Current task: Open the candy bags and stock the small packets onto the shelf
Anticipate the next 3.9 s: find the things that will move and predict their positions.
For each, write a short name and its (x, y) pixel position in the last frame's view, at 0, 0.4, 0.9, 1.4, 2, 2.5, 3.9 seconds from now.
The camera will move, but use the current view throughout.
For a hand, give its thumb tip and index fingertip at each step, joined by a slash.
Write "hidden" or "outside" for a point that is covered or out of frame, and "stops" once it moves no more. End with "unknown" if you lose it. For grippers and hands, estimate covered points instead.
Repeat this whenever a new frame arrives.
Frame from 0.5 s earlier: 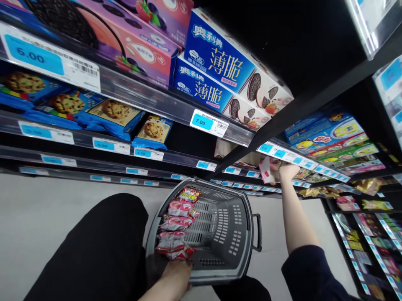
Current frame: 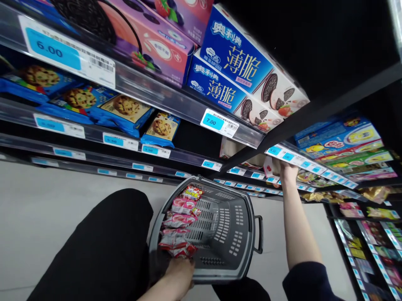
pink peach gummy bag: (272, 167) (294, 181) (231, 264) (229, 298) (227, 294) outside (238, 283)
left hand: (189, 284)/(193, 268) (200, 276)/(203, 263) (218, 277)/(221, 238) (220, 298)/(224, 276) (219, 280)/(223, 281) (220, 286)/(217, 271) (218, 269)/(212, 273)
right hand: (287, 159)/(290, 156) (307, 189)/(309, 187) (243, 279)/(244, 270) outside/(240, 288) (239, 300)/(235, 296) outside outside

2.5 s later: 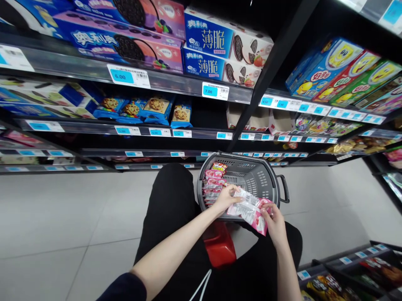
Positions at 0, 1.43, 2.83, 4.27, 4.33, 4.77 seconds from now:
pink peach gummy bag: (250, 209) (257, 199) (262, 207) (249, 199) (249, 200) (260, 196)
left hand: (244, 201)/(241, 195) (240, 192)/(238, 197) (241, 200)/(242, 203) (243, 197)/(237, 197) (243, 197)/(237, 197) (243, 201)/(244, 200)
right hand: (262, 209)/(263, 210) (272, 209)/(267, 211) (277, 206)/(272, 210) (259, 198)/(260, 196) (257, 199)/(258, 197) (276, 196)/(276, 195)

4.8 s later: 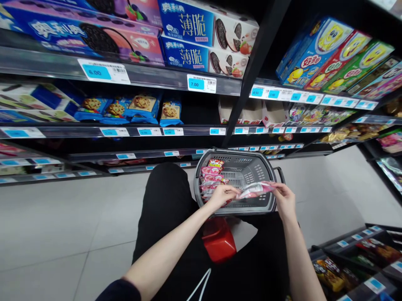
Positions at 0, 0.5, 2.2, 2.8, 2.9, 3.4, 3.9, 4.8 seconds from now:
pink peach gummy bag: (256, 190) (256, 196) hidden hidden hidden (241, 194) (241, 200) (213, 166)

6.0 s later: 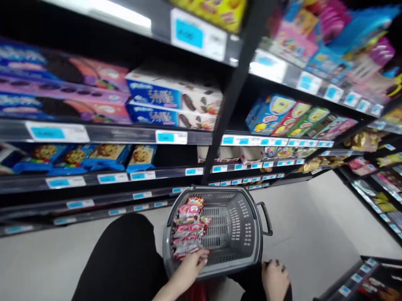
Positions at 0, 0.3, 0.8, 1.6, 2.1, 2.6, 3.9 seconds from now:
blue blueberry gummy bag: hidden (266, 150) (266, 150) (275, 157) (281, 289) outside outside
left hand: (207, 261)/(212, 255) (258, 185)/(260, 178) (260, 153)/(256, 148) (277, 160)/(273, 160) (295, 270)/(273, 264) outside outside/(222, 281)

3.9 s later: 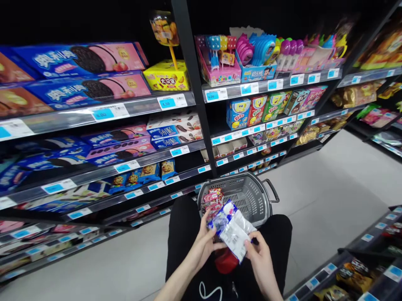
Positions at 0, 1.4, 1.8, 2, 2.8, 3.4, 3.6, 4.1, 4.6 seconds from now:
blue blueberry gummy bag: (232, 231) (241, 241) (245, 249) (245, 257) (236, 234) (237, 240) (237, 236) (237, 241) (235, 245)
left hand: (221, 231)/(219, 213) (222, 235)/(225, 237) (222, 238)/(218, 239) (220, 241)/(213, 235) (215, 229)/(205, 249) (211, 234)/(212, 223) (214, 233)/(210, 215) (199, 247)/(207, 245) unknown
right hand: (245, 240)/(247, 242) (256, 242)/(253, 245) (260, 246)/(260, 247) (265, 246)/(265, 250) (256, 229)/(250, 235) (261, 237)/(253, 228) (254, 231)/(253, 219) (265, 241)/(255, 242) (262, 238)/(253, 238)

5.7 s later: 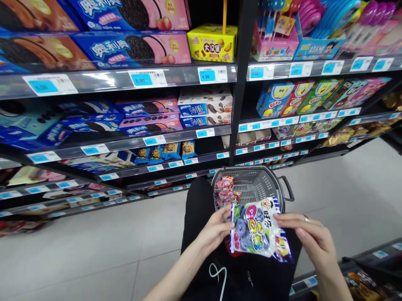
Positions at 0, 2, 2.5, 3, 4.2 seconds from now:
blue blueberry gummy bag: hidden hidden (280, 131) (297, 154) (246, 207)

